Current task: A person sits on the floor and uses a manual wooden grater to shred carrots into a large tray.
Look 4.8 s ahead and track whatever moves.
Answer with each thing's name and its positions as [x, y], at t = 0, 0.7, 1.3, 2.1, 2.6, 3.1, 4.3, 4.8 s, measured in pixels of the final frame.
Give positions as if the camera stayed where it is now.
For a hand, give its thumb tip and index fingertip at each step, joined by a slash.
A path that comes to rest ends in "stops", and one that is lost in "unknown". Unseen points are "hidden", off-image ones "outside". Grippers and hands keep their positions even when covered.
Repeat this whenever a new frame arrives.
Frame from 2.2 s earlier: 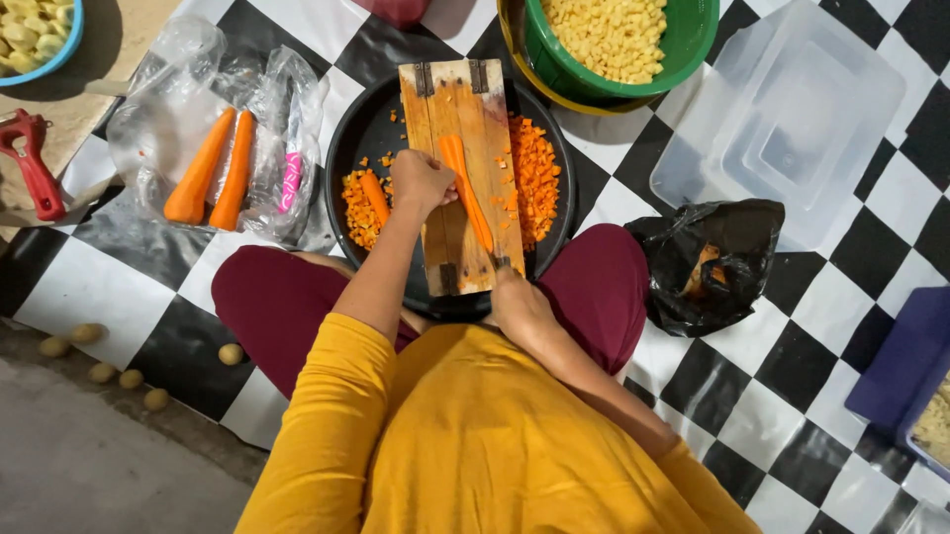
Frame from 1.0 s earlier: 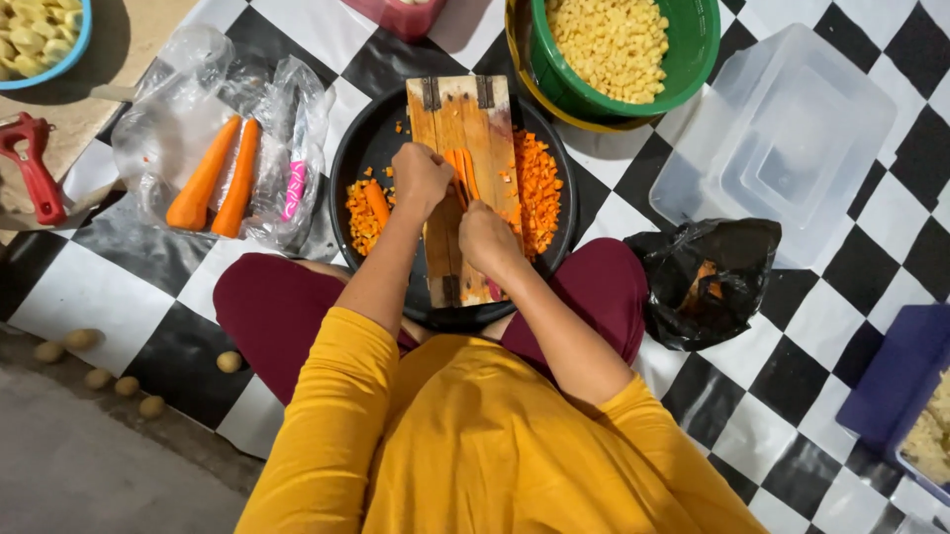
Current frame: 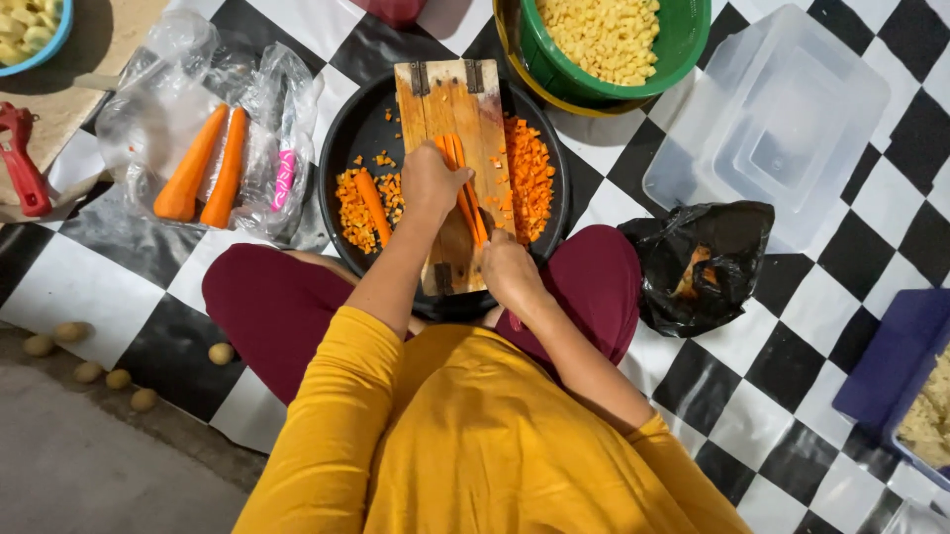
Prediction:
small kitchen knife with pink handle: [487, 234] [495, 266] [511, 253] [487, 185] [478, 184] [478, 186] [476, 197] [468, 195]
carrot piece sliced into long strips: [465, 190] [463, 193] [457, 166] [453, 177] [451, 184] [455, 183] [451, 187] [448, 190]
left hand: [466, 173]/[440, 169] [466, 174]/[442, 170] [455, 183]/[448, 166] [458, 196]/[455, 175] [459, 198]/[455, 175] [461, 199]/[460, 180] [453, 198]/[449, 188] [450, 200]/[447, 194]
right hand: [488, 242]/[495, 248] [496, 285]/[500, 280] [516, 266]/[516, 282] [487, 203]/[494, 210] [477, 195]/[485, 204] [484, 197]/[486, 206] [477, 216]/[485, 222] [473, 209]/[476, 219]

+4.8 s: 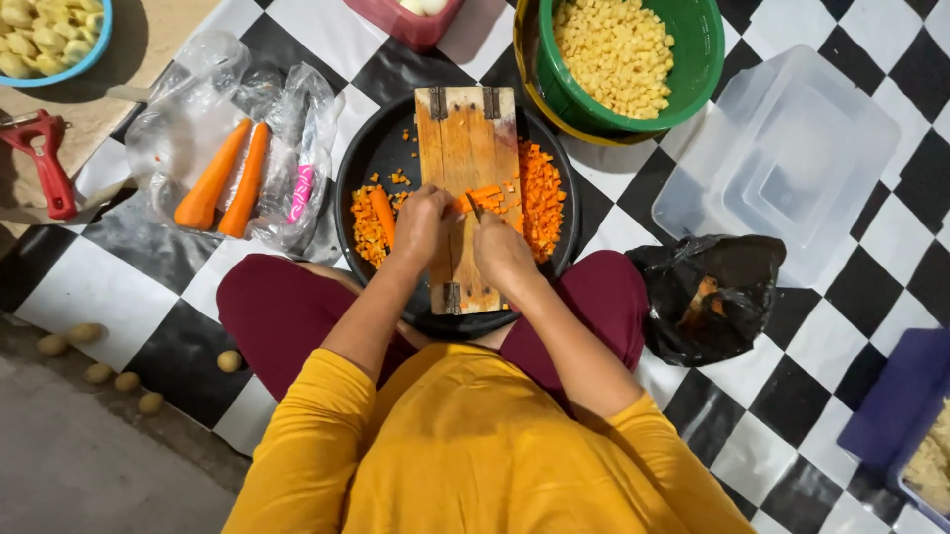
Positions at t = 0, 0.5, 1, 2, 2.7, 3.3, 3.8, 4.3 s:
small kitchen knife with pink handle: [477, 212] [469, 210] [463, 211] [479, 226] [474, 227] [459, 221] stops
carrot piece sliced into long strips: [457, 206] [455, 210] [449, 210] [455, 213] [452, 220] [449, 220] stops
left hand: [459, 216]/[455, 209] [459, 201]/[443, 213] [450, 200]/[443, 211] [456, 223]/[448, 216] [459, 230]/[448, 220] [448, 216]/[436, 223] stops
right hand: [481, 226]/[483, 236] [473, 223]/[476, 233] [467, 223]/[472, 232] [481, 244]/[490, 249] [476, 244]/[487, 250] [464, 240]/[473, 243] stops

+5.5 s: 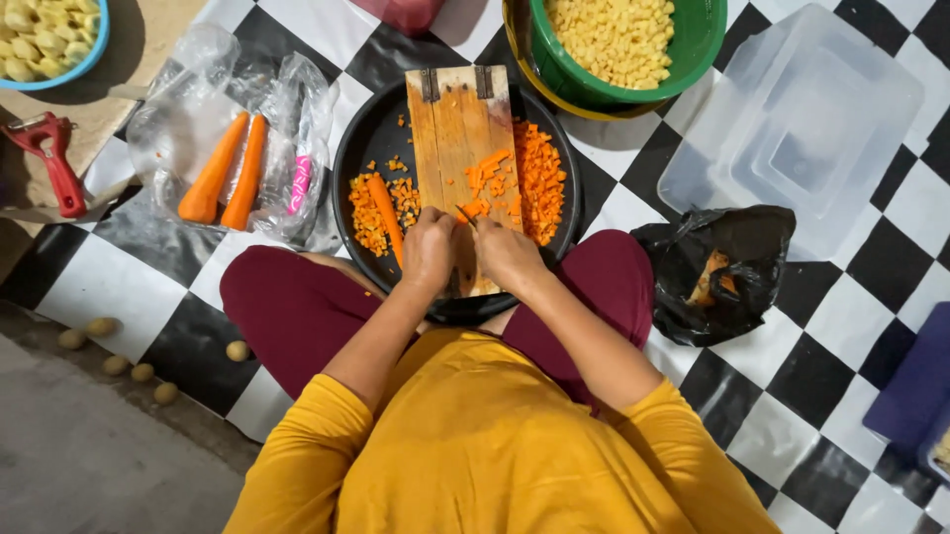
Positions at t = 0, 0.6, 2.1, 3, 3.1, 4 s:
small kitchen knife with pink handle: [469, 221] [476, 229] [477, 227] [488, 239] [480, 233] [481, 246]
right hand: [479, 245]/[489, 239] [476, 245]/[491, 249] [480, 244]/[495, 248] [495, 254]/[503, 262] [492, 251]/[500, 262] [488, 265]/[494, 256]

